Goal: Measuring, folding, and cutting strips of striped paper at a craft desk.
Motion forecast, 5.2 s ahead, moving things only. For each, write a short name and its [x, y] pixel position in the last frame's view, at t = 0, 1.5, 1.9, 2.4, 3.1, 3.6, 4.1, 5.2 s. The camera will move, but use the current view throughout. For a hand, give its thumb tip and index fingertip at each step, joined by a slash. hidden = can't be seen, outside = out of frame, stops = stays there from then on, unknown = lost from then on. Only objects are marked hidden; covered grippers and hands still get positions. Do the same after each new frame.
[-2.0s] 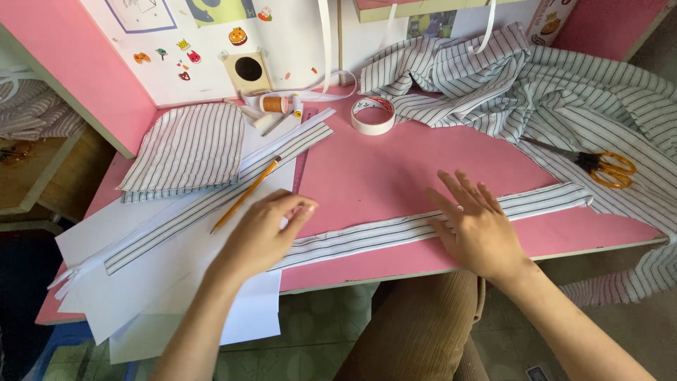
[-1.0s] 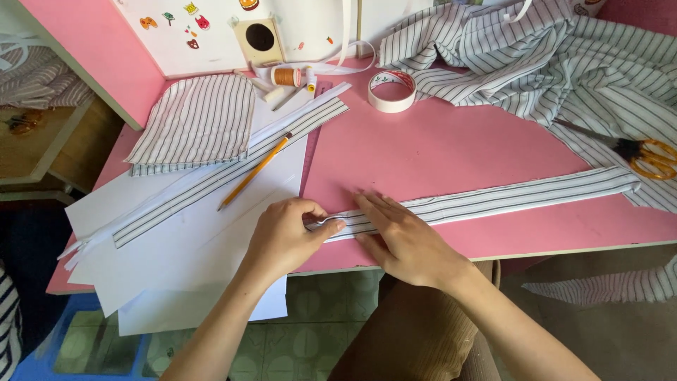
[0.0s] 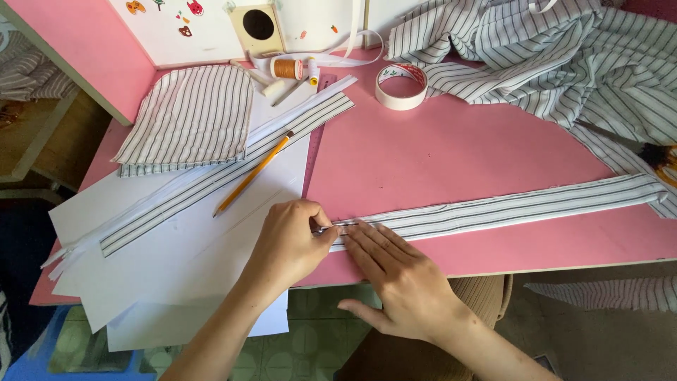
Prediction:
striped fabric strip with white backing: [476, 214] [478, 212] [470, 213] [464, 212] [424, 219] [381, 198] [376, 201] [427, 195]
left hand: [337, 229]/[327, 238] [356, 283]/[344, 219] [335, 275]/[333, 219] [331, 273]/[329, 221] [259, 227]/[266, 214] [229, 172]/[226, 183] [223, 178]/[215, 189] [264, 164]/[263, 148]
right hand: [335, 305]/[344, 236] [385, 303]/[399, 222] [521, 255]/[540, 188] [598, 219]/[637, 177] [656, 254]/[645, 237] [607, 216]/[602, 207] [594, 221]/[569, 213] outside

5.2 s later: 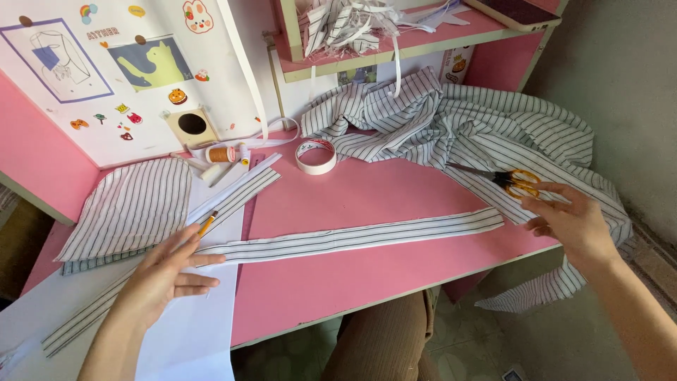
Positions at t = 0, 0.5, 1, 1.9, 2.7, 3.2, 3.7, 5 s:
striped fabric strip with white backing: [344, 239] [345, 241] [348, 242] [348, 240] [368, 266] [374, 277] [368, 280] [360, 282]
left hand: [198, 239]/[200, 225] [454, 227]/[470, 210] [465, 233]/[474, 220] [473, 230]/[483, 227] [311, 303]/[286, 296] [177, 367]/outside [263, 295]/[262, 288] [270, 285]/[263, 283]
right hand: [525, 201]/[530, 189] [486, 219]/[491, 218] [496, 247]/[501, 244] [464, 227]/[459, 205] [470, 231]/[481, 211] [467, 233]/[485, 208] [523, 178]/[520, 174] [333, 281]/[330, 215]

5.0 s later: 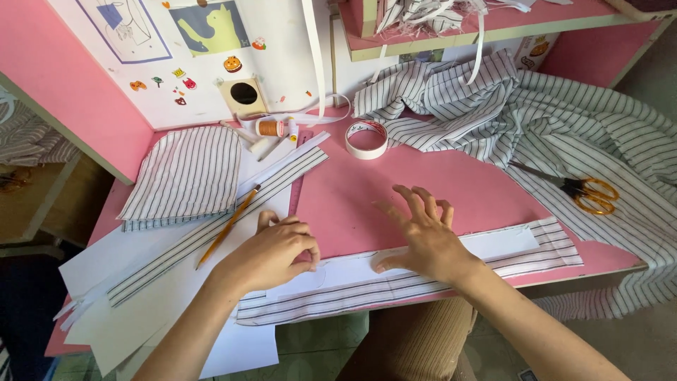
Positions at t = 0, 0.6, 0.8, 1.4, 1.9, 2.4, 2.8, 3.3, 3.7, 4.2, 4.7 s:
striped fabric strip with white backing: [402, 277] [402, 280] [402, 280] [434, 277] [419, 293] [408, 287] [411, 285] [414, 280] [389, 274] [395, 276] [413, 280]
left hand: [314, 269]/[307, 267] [311, 260]/[309, 266] [315, 265]/[331, 261] [290, 249]/[309, 258] [299, 239]/[299, 251] [433, 103]/[430, 114] [513, 47]/[518, 52] [464, 246]/[458, 256] [514, 250]/[504, 264] [520, 250]/[522, 257] [485, 232]/[479, 239]
right hand: [374, 272]/[377, 205] [373, 271]/[376, 204] [374, 269]/[374, 202] [346, 299]/[340, 266] [329, 313]/[340, 268] [326, 335]/[338, 270] [335, 336]/[343, 270] [439, 309]/[446, 295] [522, 293]/[542, 276] stops

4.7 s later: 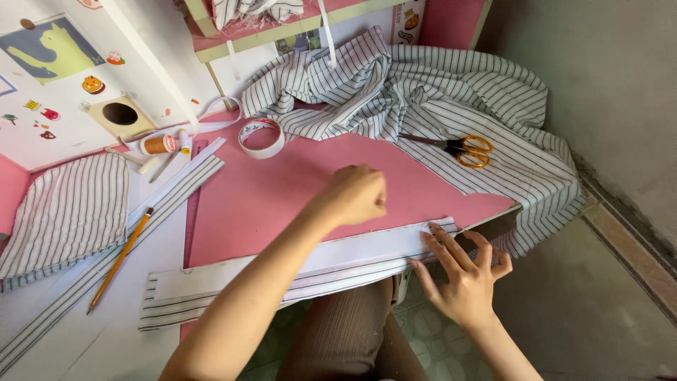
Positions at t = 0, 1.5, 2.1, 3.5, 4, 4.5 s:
striped fabric strip with white backing: [312, 268] hidden [281, 270] stops
left hand: [375, 205]/[363, 214] [69, 130]/[62, 97] [166, 200]/[178, 181] [143, 206]/[137, 202] [156, 214]/[149, 217] [153, 164]/[154, 154]
right hand: [410, 258]/[428, 236] outside [388, 108]/[384, 92] outside [430, 78]/[431, 78] [462, 156]/[454, 139]

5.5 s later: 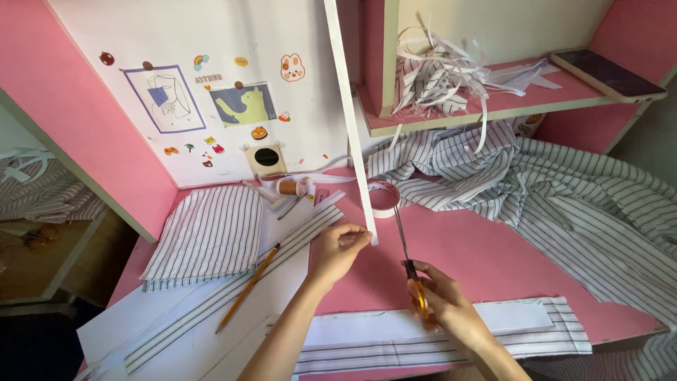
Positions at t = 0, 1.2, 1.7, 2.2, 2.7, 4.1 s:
orange-handled scissors: [411, 273] [435, 355] [436, 354] [432, 356] [430, 350] [428, 346]
long white tape strip: [349, 116] [376, 171] [376, 170] [378, 171] [380, 169] [361, 246]
left hand: [370, 234]/[371, 235] [407, 297]/[393, 265] [407, 296]/[394, 271] [407, 296]/[393, 275] [411, 296]/[395, 274] [366, 258]/[364, 261]
right hand: [414, 281]/[406, 276] [434, 373]/[417, 325] [431, 372]/[417, 324] [426, 372]/[415, 325] [427, 369]/[419, 325] [439, 360]/[422, 321]

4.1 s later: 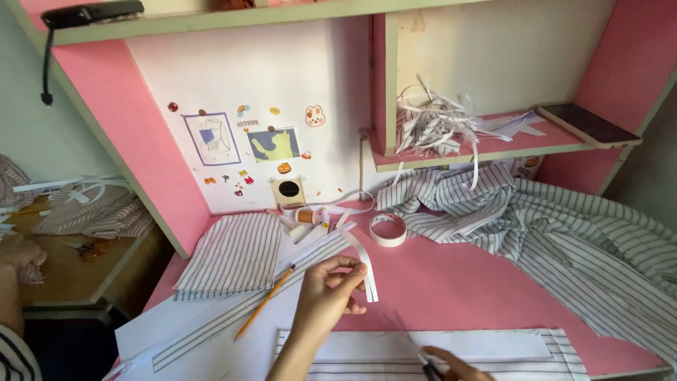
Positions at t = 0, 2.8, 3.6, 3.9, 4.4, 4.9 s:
orange-handled scissors: [428, 367] [406, 274] [447, 303] [452, 275] [466, 277] [403, 362]
long white tape strip: [362, 254] [336, 162] [357, 178] [360, 188] [357, 186] [360, 191]
left hand: [366, 266]/[365, 270] [324, 279]/[320, 279] [367, 285]/[369, 286] [371, 288]/[372, 291] [365, 283]/[367, 284] [374, 293]/[375, 296]
right hand: outside/[425, 346] [386, 40]/[397, 64] [456, 314]/[461, 298] [464, 292]/[468, 272] [465, 282]/[456, 270] [417, 379]/[389, 372]

